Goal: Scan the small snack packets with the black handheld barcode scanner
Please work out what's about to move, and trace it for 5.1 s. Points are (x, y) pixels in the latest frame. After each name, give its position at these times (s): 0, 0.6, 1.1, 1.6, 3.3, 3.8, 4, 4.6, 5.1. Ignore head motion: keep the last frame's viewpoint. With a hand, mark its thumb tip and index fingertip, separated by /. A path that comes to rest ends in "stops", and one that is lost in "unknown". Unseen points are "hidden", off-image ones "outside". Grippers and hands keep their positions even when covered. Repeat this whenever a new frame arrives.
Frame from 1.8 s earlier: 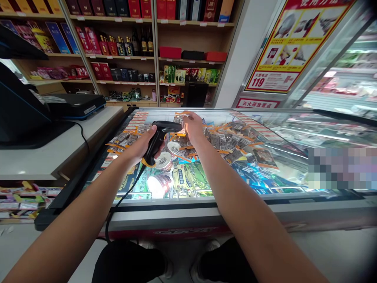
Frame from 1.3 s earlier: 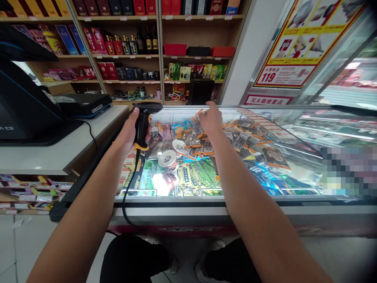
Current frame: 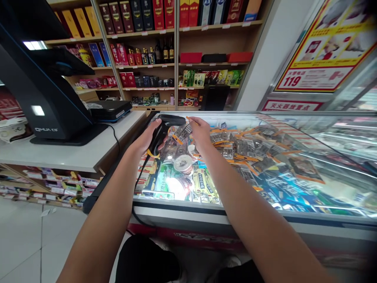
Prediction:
black handheld barcode scanner: (163, 129) (166, 139) (166, 139) (164, 138) (157, 128) (162, 131) (156, 126) (150, 123) (160, 128)
small orange-edged snack packet: (184, 130) (192, 125) (193, 126) (193, 126) hidden hidden hidden hidden hidden
small orange-edged snack packet: hidden hidden hidden hidden hidden hidden hidden (168, 135) (184, 125)
left hand: (163, 118)/(167, 132) (170, 131)/(170, 145) (168, 133)/(167, 145) (167, 132)/(168, 145) (157, 118)/(160, 132) (161, 120)/(165, 134) (154, 115)/(159, 128) (145, 111)/(153, 123) (154, 113)/(164, 126)
right hand: (189, 119)/(187, 119) (198, 115)/(195, 115) (199, 114)/(195, 114) (198, 115)/(195, 114) (179, 136)/(179, 125) (181, 134)/(181, 125) (184, 142)/(185, 137) (167, 137)/(170, 130) (176, 128)/(183, 124)

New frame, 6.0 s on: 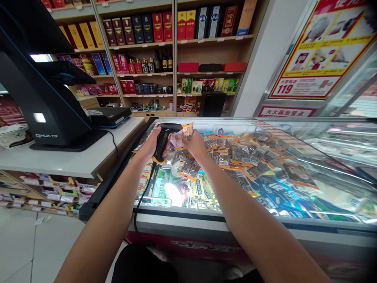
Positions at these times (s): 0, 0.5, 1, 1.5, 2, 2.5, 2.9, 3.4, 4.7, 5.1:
black handheld barcode scanner: (164, 137) (149, 129) (133, 127) (148, 127) (154, 133) (151, 131) (133, 127) (146, 129) (158, 136) (174, 136)
small orange-edged snack packet: hidden hidden hidden (164, 133) (180, 133) (180, 138) hidden hidden hidden hidden
small orange-edged snack packet: hidden hidden hidden hidden hidden hidden (149, 152) (164, 137) (181, 134) hidden
left hand: (162, 125)/(170, 138) (143, 117)/(152, 130) (127, 114)/(135, 127) (142, 115)/(151, 129) (152, 122)/(158, 138) (147, 119)/(153, 133) (126, 115)/(135, 126) (143, 118)/(149, 131) (160, 127)/(160, 141) unknown
right hand: (182, 138)/(187, 136) (184, 145)/(193, 129) (140, 142)/(148, 148) (166, 133)/(169, 133) (182, 132)/(185, 132) (183, 135)/(187, 130) (149, 149)/(155, 145) (169, 134)/(172, 131) (185, 128)/(188, 125) (175, 135)/(175, 139)

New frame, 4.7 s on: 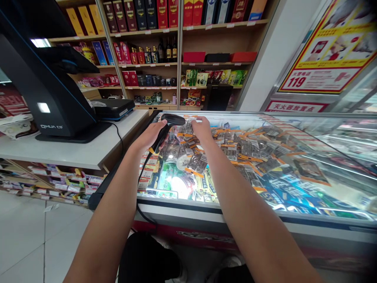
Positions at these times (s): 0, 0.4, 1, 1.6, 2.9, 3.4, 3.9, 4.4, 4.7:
black handheld barcode scanner: (166, 128) (182, 129) (253, 131) (226, 151) (226, 147) (225, 150) stops
small orange-edged snack packet: hidden hidden (196, 157) (180, 137) hidden hidden hidden hidden hidden
small orange-edged snack packet: hidden hidden hidden hidden (187, 138) (187, 134) (165, 145) hidden hidden
small orange-edged snack packet: hidden hidden hidden hidden hidden hidden hidden (186, 149) (185, 141)
right hand: (192, 121)/(195, 118) (184, 127)/(183, 132) (251, 118)/(245, 126) (215, 151)/(224, 157) (213, 145)/(216, 150) (211, 146)/(219, 153) (213, 143)/(217, 150) (212, 146)/(216, 152) (213, 149)/(219, 155)

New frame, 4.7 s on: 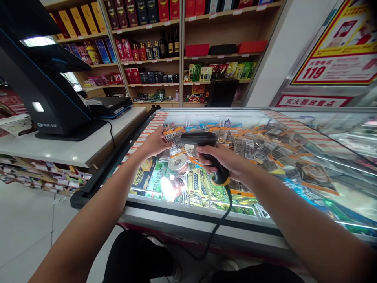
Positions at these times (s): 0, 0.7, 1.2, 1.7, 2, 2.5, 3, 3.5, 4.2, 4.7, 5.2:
small orange-edged snack packet: (173, 140) (160, 142) hidden hidden hidden hidden hidden hidden hidden hidden hidden
small orange-edged snack packet: hidden hidden hidden hidden (168, 128) (150, 137) (150, 137) (150, 137) (161, 134) hidden hidden
left hand: (174, 145)/(168, 136) (158, 141)/(154, 133) (157, 146)/(158, 136) (173, 145)/(176, 137) (162, 124)/(163, 122) (141, 113)/(153, 123) (136, 111)/(154, 121) (137, 113)/(147, 121) (159, 139)/(159, 134) (180, 139)/(180, 140) unknown
right hand: (193, 149)/(202, 156) (196, 146)/(202, 153) (197, 146)/(202, 152) (194, 146)/(201, 152) (196, 145)/(201, 152) (191, 154)/(202, 161) (191, 154)/(202, 162) (192, 155)/(202, 164) (198, 145)/(202, 151) stops

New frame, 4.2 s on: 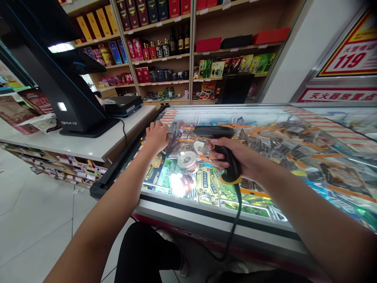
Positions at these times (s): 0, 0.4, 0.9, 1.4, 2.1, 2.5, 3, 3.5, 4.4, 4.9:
black handheld barcode scanner: (223, 147) (223, 146) (224, 146) (223, 146) (233, 137) (226, 145) (226, 146) (240, 135) (238, 151) (237, 151)
small orange-edged snack packet: hidden (188, 140) (188, 136) (188, 130) (169, 143) hidden hidden hidden hidden hidden
small orange-edged snack packet: hidden hidden hidden hidden (206, 149) (180, 121) (180, 121) hidden hidden hidden
left hand: (169, 136)/(169, 131) (190, 137)/(189, 138) unknown
right hand: (210, 142)/(213, 148) (208, 141)/(212, 146) (210, 140)/(214, 146) (208, 142)/(214, 148) (221, 130)/(224, 135) (212, 140)/(217, 146) (210, 142)/(218, 148) (226, 129)/(229, 133) (222, 153)/(233, 156) (222, 154)/(233, 156)

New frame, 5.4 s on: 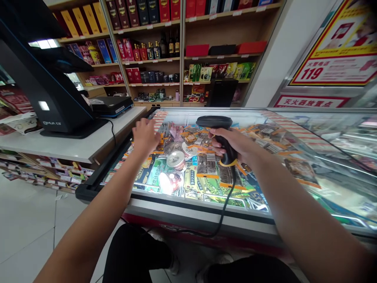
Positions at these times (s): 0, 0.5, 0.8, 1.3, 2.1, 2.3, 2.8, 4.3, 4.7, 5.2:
black handheld barcode scanner: (221, 136) (218, 137) (218, 138) (210, 141) (220, 135) (218, 136) (217, 138) (225, 131) (220, 137) (214, 143)
small orange-edged snack packet: hidden (196, 138) (177, 131) (177, 128) hidden hidden hidden hidden hidden hidden
small orange-edged snack packet: hidden hidden hidden hidden hidden (197, 149) (188, 132) (171, 142) hidden hidden
small orange-edged snack packet: (207, 164) (207, 164) (207, 164) (207, 164) (207, 164) (207, 164) (207, 164) (207, 164) (189, 135) (176, 125)
left hand: (161, 134)/(158, 126) (185, 144)/(188, 139) (173, 123)/(173, 125) (172, 121)/(171, 124) (158, 128)/(158, 123) (189, 139)/(183, 132) (192, 136)/(186, 129) (206, 166)/(201, 153) (186, 133)/(184, 125) (172, 121)/(170, 113)
right hand: (208, 132)/(213, 137) (205, 134)/(210, 139) (204, 135)/(209, 141) (198, 139)/(206, 147) (208, 129)/(210, 135) (207, 130)/(210, 135) (204, 133)/(209, 139) (215, 124)/(218, 130) (207, 132)/(215, 138) (200, 140)/(211, 147)

